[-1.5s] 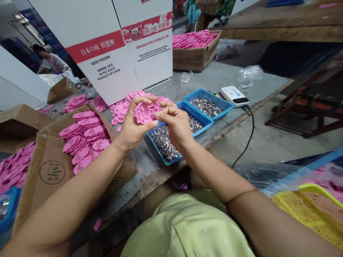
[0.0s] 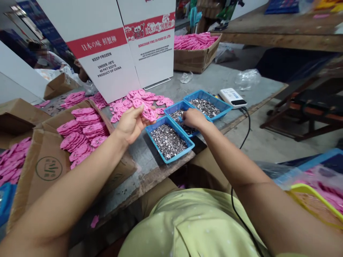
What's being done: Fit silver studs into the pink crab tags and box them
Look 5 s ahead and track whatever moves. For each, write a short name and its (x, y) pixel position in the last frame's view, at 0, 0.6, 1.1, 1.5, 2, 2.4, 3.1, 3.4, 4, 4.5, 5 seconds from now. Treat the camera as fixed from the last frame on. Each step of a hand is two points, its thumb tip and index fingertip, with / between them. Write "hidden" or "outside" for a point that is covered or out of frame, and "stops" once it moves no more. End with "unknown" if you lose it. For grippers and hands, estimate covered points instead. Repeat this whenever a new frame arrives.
left hand: (146, 105)/(149, 106) (142, 106)/(151, 106) (153, 118)/(156, 108) (160, 119)/(151, 109) (158, 118)/(146, 107) (157, 117)/(144, 106) (160, 125)/(154, 103) (159, 125)/(154, 103) (158, 126)/(154, 106) (158, 126)/(156, 102) (158, 126)/(156, 103)
right hand: (183, 120)/(181, 119) (187, 113)/(184, 114) (157, 109)/(166, 111) (155, 113)/(160, 116) (150, 115)/(154, 117) (151, 114)/(155, 116) (150, 109)/(157, 114) stops

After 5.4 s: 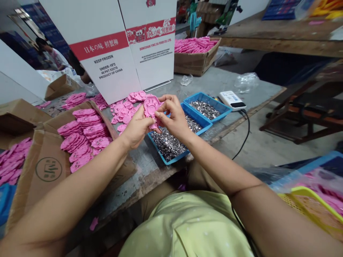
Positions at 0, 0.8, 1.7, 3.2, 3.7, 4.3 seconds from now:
pink crab tag: (152, 109) (152, 111) (147, 111) (144, 108) (142, 106) (146, 110)
left hand: (159, 123)/(159, 102) (161, 121)/(156, 109) (157, 117)/(151, 108) (159, 117)/(146, 104) (157, 117)/(145, 104) (148, 111)/(150, 102)
right hand: (151, 113)/(158, 114) (204, 113)/(204, 112) (204, 112)/(204, 112) (148, 116)/(159, 117) (151, 112)/(158, 116) (150, 111)/(154, 115)

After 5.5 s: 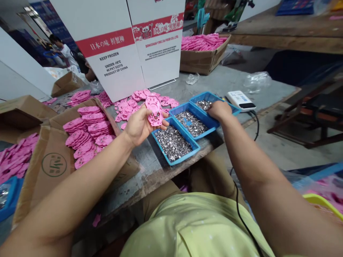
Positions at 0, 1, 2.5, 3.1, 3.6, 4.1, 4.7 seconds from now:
small silver stud: hidden (208, 101) (160, 117) (161, 108) (166, 106) (163, 104) (162, 105)
left hand: (153, 111)/(161, 104) (155, 114)/(156, 105) (165, 119)/(153, 108) (151, 100)/(158, 98) (163, 117)/(157, 92) (164, 118)/(157, 95) (165, 118)/(157, 95)
right hand: (208, 109)/(207, 110) (207, 104)/(206, 102) (155, 116)/(165, 120) (159, 106)/(164, 112) (163, 107)/(167, 112) stops

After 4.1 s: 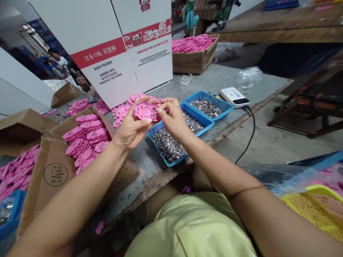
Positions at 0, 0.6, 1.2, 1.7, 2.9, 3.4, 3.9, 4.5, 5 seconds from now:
pink crab tag: (146, 111) (146, 111) (145, 111) (143, 111) (138, 114) (131, 113) (130, 113) (139, 117) (139, 115)
small silver stud: (156, 108) (156, 109) (155, 109) (154, 111) (153, 108) (146, 112) (150, 112) (147, 114) (146, 116)
left hand: (156, 122)/(148, 100) (156, 122)/(148, 100) (156, 120)/(147, 98) (154, 119)/(146, 98) (155, 117)/(147, 110) (151, 114)/(141, 109) (149, 114)/(140, 109) (132, 96)/(143, 107) (127, 93)/(143, 106)
right hand: (156, 109)/(159, 113) (156, 109)/(160, 113) (155, 110)/(158, 113) (153, 112)/(156, 115) (156, 110)/(159, 115) (150, 117)/(144, 117) (146, 113)/(149, 113) (144, 115)/(152, 120) (144, 116)/(150, 122)

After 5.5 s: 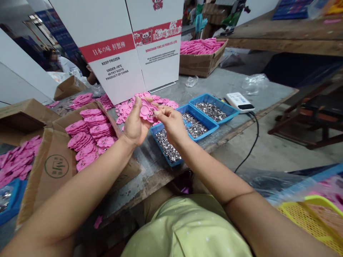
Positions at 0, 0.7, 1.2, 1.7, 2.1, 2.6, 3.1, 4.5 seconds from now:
pink crab tag: (147, 111) (147, 111) (147, 112) (149, 113) (131, 107) (95, 120) (75, 127) (70, 127)
left hand: (141, 88)/(152, 102) (142, 89)/(152, 102) (142, 90)/(152, 103) (145, 91)/(150, 103) (145, 110)/(137, 108) unknown
right hand: (152, 111)/(157, 119) (150, 110)/(159, 120) (152, 113)/(157, 118) (160, 113)/(163, 113) (163, 135)/(167, 137) (162, 138)/(166, 140) (161, 138)/(166, 142) (152, 121)/(154, 114)

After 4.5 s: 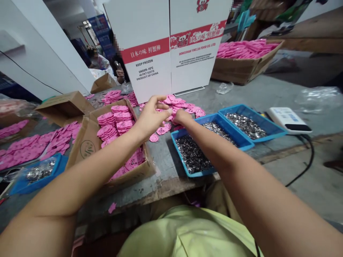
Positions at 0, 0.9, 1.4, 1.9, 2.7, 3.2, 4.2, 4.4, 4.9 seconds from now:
pink crab tag: (174, 115) (167, 125) (170, 130) (172, 128) (172, 119) (181, 119) stops
left hand: (170, 112)/(166, 100) (164, 119)/(168, 115) (173, 129)/(174, 126) (184, 137)/(176, 127) (185, 130)/(176, 119) (185, 123)/(184, 111) (195, 134)/(184, 110) stops
right hand: (174, 123)/(177, 117) (184, 139)/(182, 140) (185, 138)/(182, 140) (176, 132)/(180, 132) (181, 125)/(187, 132) (190, 120)/(192, 126) (186, 118)/(188, 127) stops

